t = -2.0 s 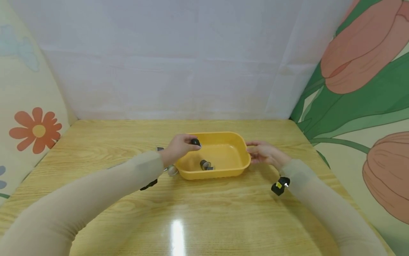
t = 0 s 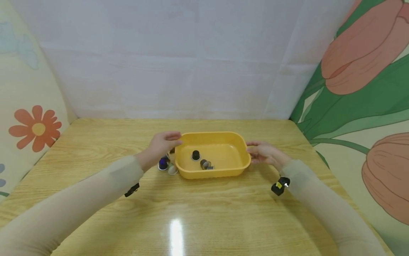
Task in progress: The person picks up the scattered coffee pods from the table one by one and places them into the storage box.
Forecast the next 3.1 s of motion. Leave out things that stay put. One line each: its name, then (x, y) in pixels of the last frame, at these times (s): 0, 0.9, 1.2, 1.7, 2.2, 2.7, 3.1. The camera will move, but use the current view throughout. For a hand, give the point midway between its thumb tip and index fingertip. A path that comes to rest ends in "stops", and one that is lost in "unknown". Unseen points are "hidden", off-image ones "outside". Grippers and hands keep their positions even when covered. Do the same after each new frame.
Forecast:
left hand: (174, 137) (162, 140) (159, 143) (154, 145) (152, 147) (153, 148) (155, 150)

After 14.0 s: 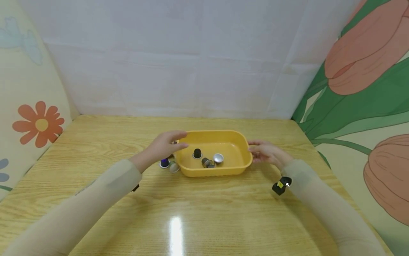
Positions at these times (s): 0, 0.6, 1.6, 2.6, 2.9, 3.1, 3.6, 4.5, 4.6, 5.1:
purple coffee pod: (164, 163) (164, 163) (164, 163) (164, 163) (164, 163) (164, 163) (164, 160) (161, 158) (160, 156) (160, 152)
left hand: (181, 139) (173, 141) (164, 147) (158, 153) (159, 156) (159, 157) (161, 162) (159, 161) (159, 158) (157, 151)

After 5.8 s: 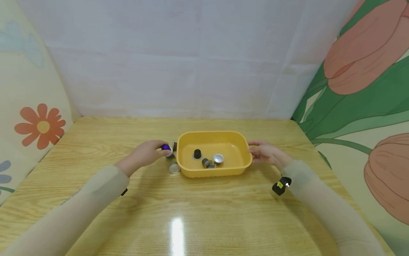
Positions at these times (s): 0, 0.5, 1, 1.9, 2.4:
purple coffee pod: (166, 148) (174, 145) (180, 143) (192, 138) (195, 137)
left hand: (164, 149) (171, 145) (177, 145) (189, 141) (192, 140)

